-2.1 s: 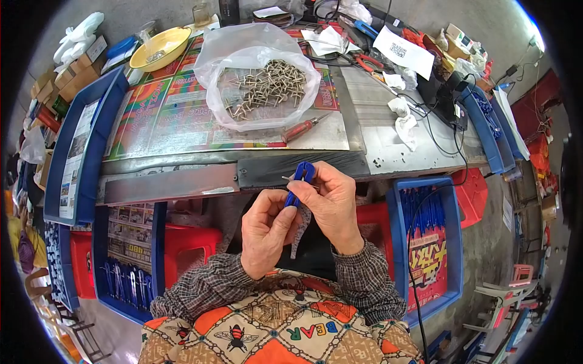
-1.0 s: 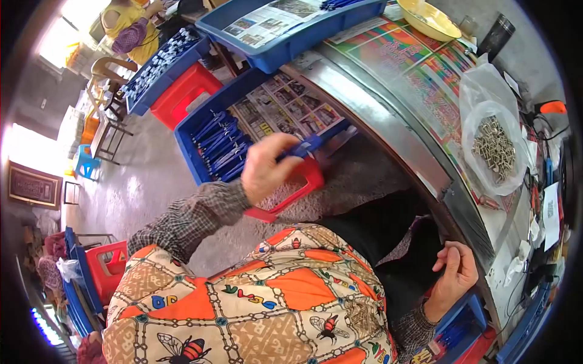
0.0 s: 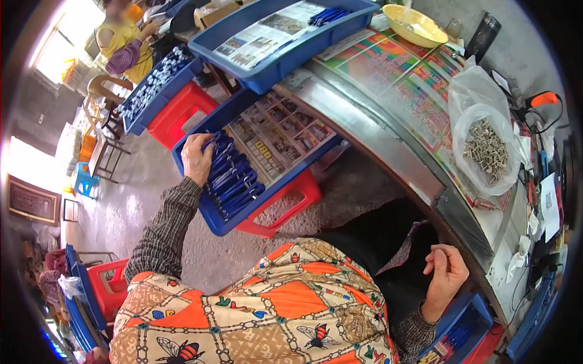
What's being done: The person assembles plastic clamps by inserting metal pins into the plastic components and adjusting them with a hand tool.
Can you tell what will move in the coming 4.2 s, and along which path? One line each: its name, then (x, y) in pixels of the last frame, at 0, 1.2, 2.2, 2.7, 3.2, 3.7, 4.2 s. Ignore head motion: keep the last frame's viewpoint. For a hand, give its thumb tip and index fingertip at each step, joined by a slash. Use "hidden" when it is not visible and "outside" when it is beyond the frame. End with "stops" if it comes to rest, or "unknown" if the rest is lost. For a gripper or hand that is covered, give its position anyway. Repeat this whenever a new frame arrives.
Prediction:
blue plastic clamp arm: hidden (288, 42) (420, 125) (457, 220) (458, 227) (456, 228) (452, 240)
left hand: (212, 145)/(211, 137) (281, 48)/(275, 39) (433, 117)/(427, 114) (470, 222)/(462, 218) (464, 228)/(459, 224) (461, 232)/(457, 227) (453, 252)/(447, 251)
right hand: (438, 250)/(434, 248) (440, 240)/(435, 239) (425, 250)/(431, 245) (426, 254)/(438, 262) (422, 252)/(431, 264) (424, 260)/(433, 263) (441, 261)/(436, 263)

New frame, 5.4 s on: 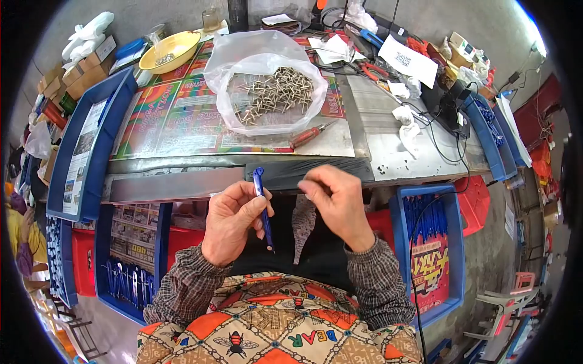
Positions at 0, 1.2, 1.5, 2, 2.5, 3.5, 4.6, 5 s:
blue plastic clamp arm: (263, 208) (235, 197) (231, 198) (255, 198) (260, 205) stops
threaded metal pin with thumbwheel: hidden hidden hidden (277, 207) (281, 214) stops
left hand: (264, 198)/(265, 196) (232, 186)/(236, 186) (232, 183)/(237, 184) (264, 204)/(265, 210) (269, 210)/(268, 218) (270, 212)/(269, 220) stops
right hand: (303, 185)/(311, 182) (290, 110)/(295, 104) (280, 151)/(287, 140) (273, 215)/(281, 203) (289, 212)/(293, 216) (288, 217)/(292, 216) (287, 221)/(292, 219) (285, 225)/(288, 213)

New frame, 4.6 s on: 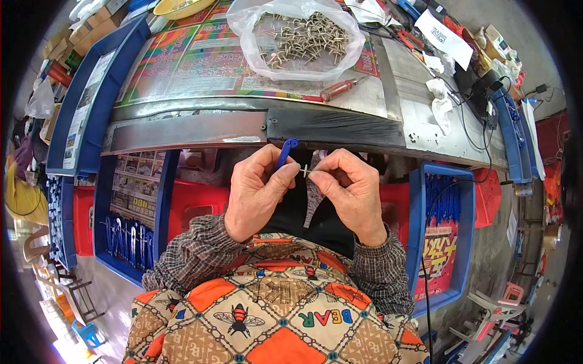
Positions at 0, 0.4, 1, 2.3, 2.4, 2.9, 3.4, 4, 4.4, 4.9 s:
blue plastic clamp arm: (283, 157) (284, 157) (281, 158) (268, 176) (262, 178) (252, 194) (242, 193) stops
threaded metal pin with thumbwheel: (305, 171) (306, 172) (302, 174) (299, 189) (296, 192) (278, 201) (266, 201) (255, 200) stops
left hand: (296, 166)/(292, 171) (296, 166)/(292, 174) (293, 167)/(290, 174) (268, 184)/(271, 173) (261, 187)/(263, 175) (247, 198)/(251, 187) (238, 197)/(246, 193) (232, 198)/(241, 195) (236, 200)/(243, 194) (243, 202)/(246, 192)
right hand: (313, 176)/(318, 175) (310, 181)/(315, 167) (308, 180)/(315, 177) (295, 200)/(302, 186) (290, 202)/(298, 189) (272, 212)/(280, 196) (263, 212)/(273, 198) (252, 211)/(259, 196) (251, 209)/(258, 195) (255, 209)/(265, 201)

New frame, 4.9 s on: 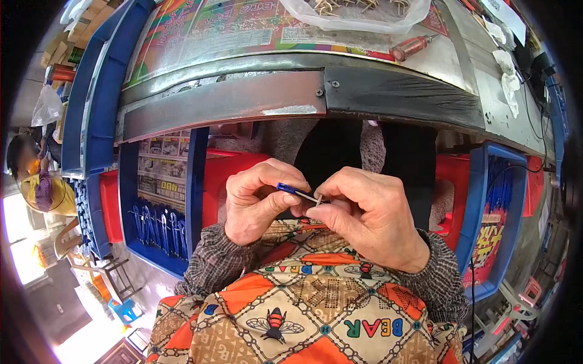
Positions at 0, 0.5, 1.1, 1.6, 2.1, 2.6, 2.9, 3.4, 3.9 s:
blue plastic clamp arm: (290, 190) (296, 188) (303, 188) (304, 187) (303, 185) (304, 186) (299, 183) stops
threaded metal pin with thumbwheel: (318, 201) (321, 202) (316, 196) (331, 196) (330, 193) stops
left hand: (296, 200)/(300, 186) (299, 196)/(301, 189) (308, 198)/(310, 191) (311, 199)/(311, 194) (310, 196)/(311, 189) stops
right hand: (315, 214)/(328, 201) (319, 214)/(331, 203) (327, 211)/(330, 205) (324, 215)/(341, 195) (329, 199)/(335, 185) (324, 205)/(337, 191) (321, 203)/(331, 184) stops

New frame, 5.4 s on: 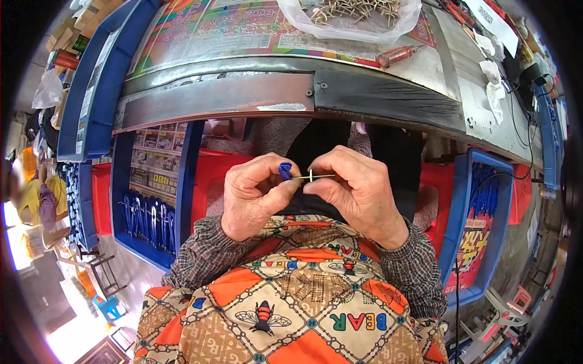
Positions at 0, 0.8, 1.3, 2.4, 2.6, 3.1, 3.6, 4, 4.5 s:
blue plastic clamp arm: (285, 172) (280, 182) (278, 178) (289, 183) (285, 186) (279, 184) (276, 183) (273, 186) (261, 185)
threaded metal pin with thumbwheel: (311, 177) (309, 191) (303, 187) (306, 189) (305, 189) (304, 193) (299, 191) (294, 194) (286, 193)
left hand: (295, 184)/(296, 180) (290, 192)/(295, 182) (280, 188)/(290, 178) (286, 191)/(293, 180) (285, 191)/(291, 177) (279, 191)/(286, 183) (277, 190)/(285, 184) (275, 193)/(282, 187) (258, 191)/(269, 181)
right hand: (307, 190)/(317, 171) (302, 204)/(317, 188) (297, 202)/(312, 186) (298, 203)/(313, 187) (299, 203)/(314, 187) (297, 208)/(313, 192) (291, 206)/(311, 194) (288, 208)/(309, 195) (277, 206)/(298, 195)

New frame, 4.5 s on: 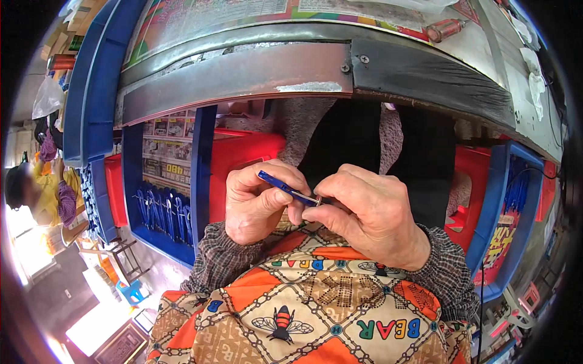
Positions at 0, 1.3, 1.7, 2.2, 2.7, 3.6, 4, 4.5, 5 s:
blue plastic clamp arm: (286, 188) (290, 185) (293, 185) (291, 192) (301, 183) (301, 186) (301, 185) (300, 184) (302, 180)
threaded metal pin with thumbwheel: (319, 201) (318, 197) (319, 196) (324, 196) (314, 188) (331, 196) (330, 194) (331, 191) (333, 187)
left hand: (283, 198)/(296, 183) (287, 195)/(301, 185) (295, 198)/(306, 186) (308, 196)/(309, 182) (308, 193)/(312, 182) (310, 197)/(314, 186) (310, 194)/(313, 186) stops
right hand: (307, 218)/(334, 204) (307, 214)/(321, 194) (309, 210)/(326, 196) (317, 214)/(337, 198) (326, 212)/(329, 203) (322, 219)/(340, 190) (331, 201)/(345, 196) (326, 210)/(340, 185) (331, 206)/(343, 178)

